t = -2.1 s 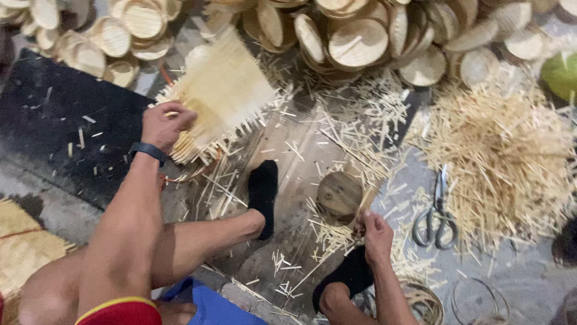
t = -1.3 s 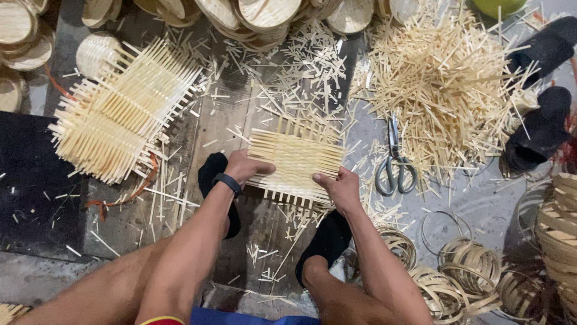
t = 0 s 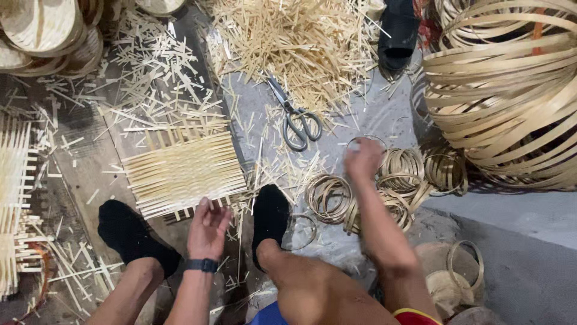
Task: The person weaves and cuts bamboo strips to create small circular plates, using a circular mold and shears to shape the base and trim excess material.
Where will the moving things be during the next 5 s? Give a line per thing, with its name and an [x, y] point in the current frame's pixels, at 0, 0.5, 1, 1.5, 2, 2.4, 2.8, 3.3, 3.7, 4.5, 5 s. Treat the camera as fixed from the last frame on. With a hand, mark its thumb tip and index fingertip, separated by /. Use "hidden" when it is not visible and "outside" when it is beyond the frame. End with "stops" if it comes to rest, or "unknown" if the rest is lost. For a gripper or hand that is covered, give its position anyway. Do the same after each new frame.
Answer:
thin bamboo ring strip: [366, 152] [285, 136] [201, 289] [144, 264] [158, 251] [159, 230] [162, 223] [179, 179] [182, 177] [186, 175] [178, 176]
left hand: [205, 202]/[209, 207] [238, 166]/[244, 174] [152, 163]/[185, 202] [132, 176]/[145, 188] [157, 167]/[150, 182] [142, 163]/[158, 180] [144, 164]/[152, 183] [165, 174]/[161, 171] [169, 175]/[162, 171] [170, 169]/[165, 164] [169, 171]/[166, 171]
right hand: [350, 150]/[357, 140] [317, 124]/[311, 128] [195, 208]/[187, 203] [191, 158]/[200, 179] [173, 165]/[210, 186] [194, 149]/[211, 177] [199, 146]/[205, 171] [216, 159]/[220, 153] [216, 157]/[220, 151] [218, 158]/[220, 151] [211, 152]/[218, 148]

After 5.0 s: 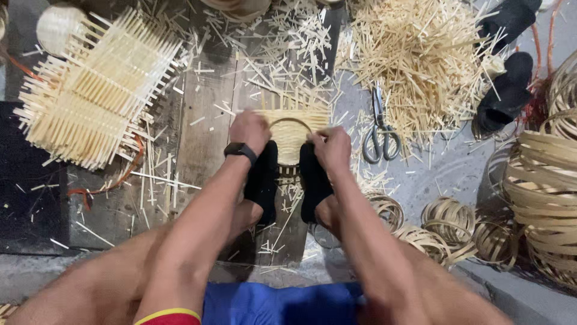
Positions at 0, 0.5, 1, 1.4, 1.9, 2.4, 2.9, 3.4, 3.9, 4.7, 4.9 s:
woven bamboo mat: [288, 135] [295, 133] [297, 128] [302, 133] [316, 169] [320, 125] [339, 111] [333, 111] [331, 109] [321, 102] [313, 104]
metal shears: [380, 129] [380, 129] [380, 129] [380, 129] [380, 129] [375, 143] [341, 157] [339, 146] [343, 148] [346, 152] [333, 148]
round wooden mold: hidden hidden hidden hidden hidden [291, 145] [303, 137] [303, 138] [303, 143] [300, 138] [298, 139]
thin bamboo ring strip: [288, 138] [298, 140] [295, 143] [295, 146] [293, 145] [290, 145] [303, 135] [303, 137] [303, 141] [300, 136] [298, 137]
left hand: [267, 132]/[264, 131] [296, 117]/[295, 112] [293, 117]/[288, 121] [294, 120]/[290, 122] [283, 157]/[289, 154] [289, 154]/[287, 129] [306, 153]/[305, 128] [313, 150]/[311, 131] [306, 152]/[304, 130] [311, 145]/[297, 127] [311, 147]/[303, 130]
right hand: [313, 132]/[319, 131] [286, 160]/[282, 171] [309, 130]/[311, 133] [310, 133]/[311, 140] [406, 149]/[409, 149] [369, 159]/[378, 154] [340, 170]/[356, 157] [345, 159]/[362, 150] [345, 159]/[362, 148] [356, 157]/[363, 154] [338, 159]/[358, 155]

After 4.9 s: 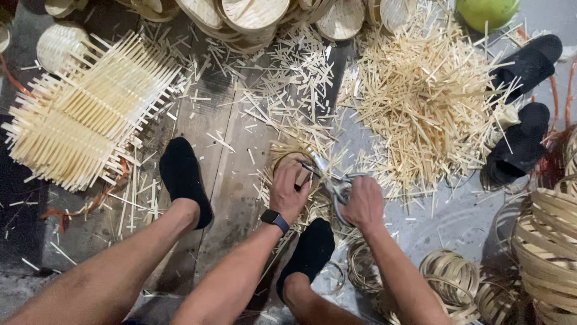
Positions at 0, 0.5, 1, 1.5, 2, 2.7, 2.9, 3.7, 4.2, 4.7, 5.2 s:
woven bamboo mat: [294, 162] [293, 168] [293, 167] [289, 168] [290, 173] [291, 178] [292, 179] [291, 186] [296, 196] [295, 187] [303, 179]
metal shears: [332, 182] [333, 182] [338, 181] [340, 182] [338, 185] [333, 182] [340, 185] [372, 182] [384, 181] stops
round wooden mold: [294, 172] [291, 173] [290, 172] [286, 172] [289, 176] [289, 180] [292, 181] [292, 186] [298, 196] [297, 186] [310, 190]
thin bamboo ring strip: [294, 171] [291, 172] [290, 171] [287, 171] [290, 175] [290, 180] [292, 180] [291, 186] [296, 196] [295, 187] [303, 179]
left hand: [307, 182]/[300, 165] [297, 186]/[304, 167] [298, 185]/[302, 165] [297, 187]/[299, 165] [291, 188]/[302, 170] [292, 198]/[309, 182] [288, 193]/[303, 169] [283, 166]/[275, 163] [286, 180]/[281, 173] [285, 191]/[286, 193] [300, 179]/[299, 166]
right hand: [336, 193]/[358, 191] [339, 187]/[355, 183] [347, 190]/[360, 188] [352, 203]/[363, 190] [351, 195]/[362, 192] [342, 199]/[356, 189] [354, 196]/[363, 192] [348, 203]/[357, 202] [315, 183]/[316, 183] [315, 193]/[319, 195] [301, 196]/[313, 184]

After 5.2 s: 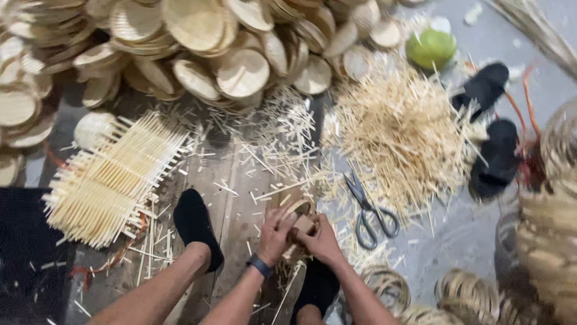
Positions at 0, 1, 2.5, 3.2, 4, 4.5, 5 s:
woven bamboo mat: [140, 155] [140, 155] [180, 136] [182, 124] [283, 220] [282, 216] [285, 214]
round wooden mold: [302, 226] [321, 242] [284, 214] [284, 214] hidden hidden hidden
left hand: [292, 216]/[291, 206] [258, 105]/[265, 114] [180, 172]/[180, 175] [187, 156]/[171, 167] [254, 223]/[246, 210] [260, 221]/[256, 210] [283, 234]/[291, 223]
right hand: [296, 233]/[307, 221] [337, 231]/[318, 236] [330, 216]/[319, 220] [327, 237]/[321, 237] [306, 225]/[309, 218] [305, 220]/[309, 213] [314, 222]/[321, 216]

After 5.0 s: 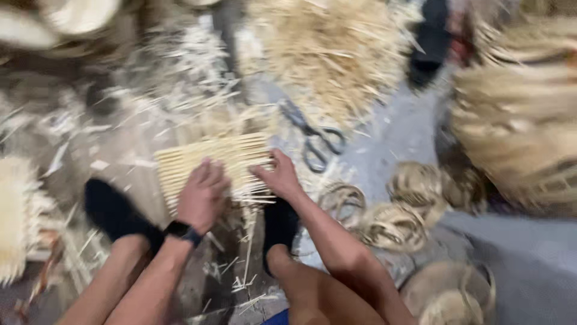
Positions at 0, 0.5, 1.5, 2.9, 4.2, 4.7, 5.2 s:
woven bamboo mat: [216, 173] [230, 169] [220, 171] stops
thin bamboo ring strip: hidden [416, 185] [324, 143] [206, 157] [231, 195] [228, 177] [226, 171]
bundle of small bamboo rings: [417, 185] [419, 191] [378, 160] stops
left hand: [222, 194]/[227, 179] [228, 197]/[235, 179] [294, 193]/[293, 171] [145, 139]/[169, 146] [199, 161]/[208, 175] [199, 167]/[197, 164] [200, 172]/[195, 167]
right hand: [254, 169]/[260, 159] [396, 187]/[423, 185] [365, 152]/[352, 158] [238, 123]/[232, 140] [232, 148]/[246, 166] [245, 164]/[245, 157] [251, 163]/[255, 157]

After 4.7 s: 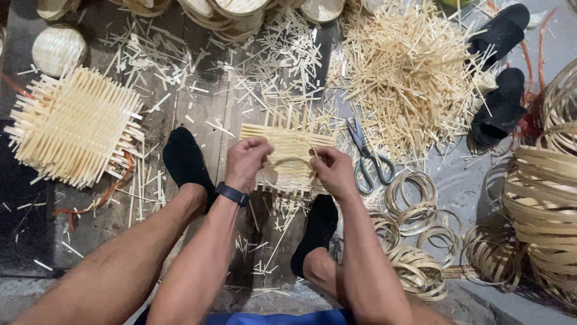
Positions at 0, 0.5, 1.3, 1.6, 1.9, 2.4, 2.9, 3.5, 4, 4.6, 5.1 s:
woven bamboo mat: [288, 155] [288, 155] [288, 155] [288, 155] [288, 155] [295, 155] [292, 156] [289, 157] [289, 159] [302, 165] [293, 150]
metal shears: [367, 156] [367, 156] [367, 156] [367, 156] [367, 156] [367, 156] [367, 156] [367, 156] [367, 156] [365, 165] [362, 173]
left hand: [270, 147]/[268, 143] [263, 152]/[260, 145] [265, 155]/[261, 149] [263, 151]/[259, 146] [263, 154]/[261, 148] [293, 137]/[292, 137] [294, 138]/[286, 143] [275, 132]/[269, 137] [277, 138]/[274, 136] [285, 184]/[284, 164] [294, 164]/[301, 147]
right hand: [311, 159]/[311, 153] [310, 160]/[314, 156] [310, 162]/[314, 158] [310, 159]/[312, 156] [311, 156]/[314, 154] [281, 183]/[276, 195] [313, 158]/[317, 161] [305, 156]/[309, 161] [328, 148]/[330, 148] [362, 193]/[377, 180] [345, 189]/[350, 196]

